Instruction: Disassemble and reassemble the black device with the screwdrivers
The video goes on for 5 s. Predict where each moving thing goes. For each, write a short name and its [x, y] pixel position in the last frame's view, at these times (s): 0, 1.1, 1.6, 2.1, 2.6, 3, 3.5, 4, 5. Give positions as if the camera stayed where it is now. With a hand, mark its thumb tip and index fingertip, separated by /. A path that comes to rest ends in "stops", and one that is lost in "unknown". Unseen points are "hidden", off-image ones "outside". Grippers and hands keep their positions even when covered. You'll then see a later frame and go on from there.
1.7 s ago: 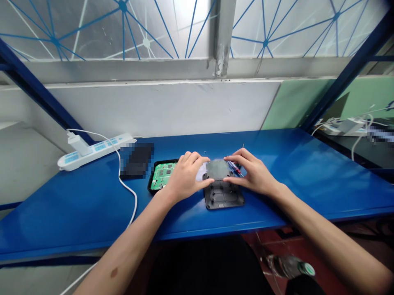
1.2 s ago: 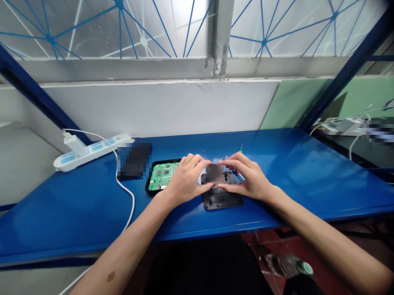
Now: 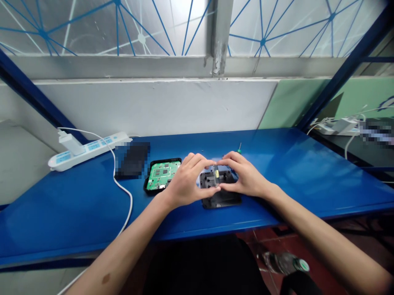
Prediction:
silver metal plate with thermal pad: [217, 175] [219, 180] [219, 184] [221, 186] [220, 186] [220, 186] [220, 186] [220, 186] [218, 187]
screwdriver with clear purple and red handle: hidden hidden hidden [229, 163] [226, 159] [224, 151] [229, 142] [224, 144] [224, 146]
left hand: [219, 185]/[217, 167] [216, 192]/[212, 177] [217, 198]/[212, 183] [217, 192]/[213, 182] [215, 191]/[211, 182] [215, 191]/[216, 181] [215, 191]/[216, 182] [215, 191]/[217, 181] [213, 192]/[214, 184]
right hand: [219, 185]/[217, 166] [226, 192]/[223, 174] [227, 198]/[223, 178] [230, 162]/[228, 162] [223, 161]/[223, 154] [221, 153]/[216, 150] [226, 142]/[230, 125] [221, 145]/[227, 130] [222, 145]/[227, 131]

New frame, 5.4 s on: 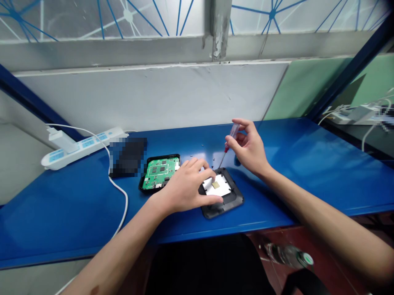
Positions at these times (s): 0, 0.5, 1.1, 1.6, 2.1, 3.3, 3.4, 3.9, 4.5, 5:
left hand: [222, 200]/[215, 183] [212, 197]/[218, 186] [222, 203]/[222, 181] [219, 195]/[222, 181] stops
right hand: [228, 137]/[231, 122] [224, 141]/[226, 127] [223, 143]/[224, 129] [224, 142]/[226, 128] [222, 145]/[224, 130] stops

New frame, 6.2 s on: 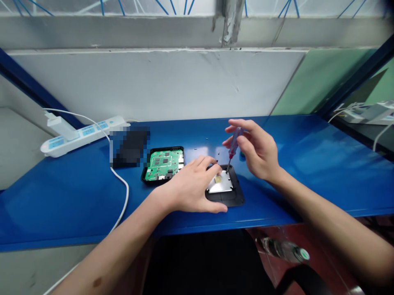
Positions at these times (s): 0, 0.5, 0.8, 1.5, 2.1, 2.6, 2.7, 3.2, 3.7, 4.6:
right hand: [237, 140]/[229, 124] [225, 152]/[227, 133] [241, 139]/[229, 125] [233, 144]/[227, 131] [227, 147]/[227, 134] [245, 135]/[231, 119] [243, 136]/[230, 119] [233, 142]/[231, 131] [228, 145]/[231, 133] [228, 147]/[229, 136]

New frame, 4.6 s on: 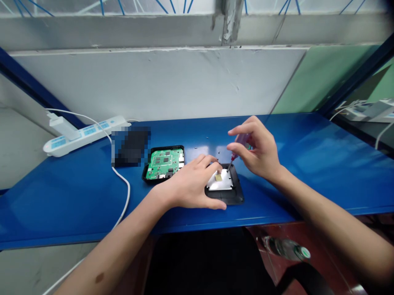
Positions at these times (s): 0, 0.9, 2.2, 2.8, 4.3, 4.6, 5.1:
screwdriver with clear purple and red handle: [238, 147] [236, 146] [236, 147] [239, 150] [229, 142] [228, 142] [233, 138]
right hand: [228, 145]/[228, 135] [244, 134]/[232, 129] [244, 135]/[227, 125] [226, 147]/[232, 140] [229, 140]/[227, 123] [228, 140]/[226, 124] [234, 134]/[233, 119]

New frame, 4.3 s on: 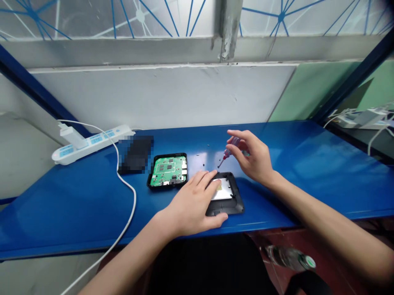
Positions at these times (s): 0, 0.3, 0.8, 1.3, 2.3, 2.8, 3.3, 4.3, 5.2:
silver metal plate with thermal pad: [221, 188] [221, 188] [219, 187] [216, 180] stops
black plastic device cover: [224, 194] [224, 194] [222, 192] [218, 185] stops
screwdriver with clear purple and red handle: [229, 150] [229, 149] [233, 146] [234, 154] [231, 155] [232, 155] [232, 154] [232, 155] [232, 162]
left hand: [226, 218]/[222, 185] [226, 218]/[222, 185] [223, 214]/[220, 183] [217, 204]/[220, 183] stops
right hand: [229, 148]/[226, 133] [229, 147]/[226, 133] [234, 142]/[232, 128] [233, 142]/[229, 133] [229, 144]/[225, 137] [230, 144]/[225, 136] [230, 143]/[225, 136] [230, 146]/[225, 137] [232, 156]/[225, 145]

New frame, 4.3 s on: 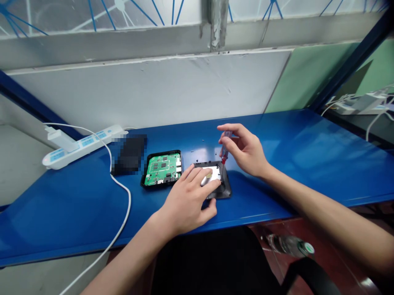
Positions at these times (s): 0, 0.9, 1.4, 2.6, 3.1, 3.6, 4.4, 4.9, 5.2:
left hand: [213, 199]/[221, 184] [213, 199]/[216, 174] [213, 199]/[214, 174] [213, 198]/[213, 173] [213, 199]/[213, 178] stops
right hand: [223, 140]/[218, 131] [224, 151]/[216, 140] [221, 153]/[215, 139] [228, 148]/[212, 131] [217, 156]/[214, 143] [219, 154]/[215, 136] [223, 151]/[211, 137] [228, 149]/[212, 137] [217, 156]/[212, 141]

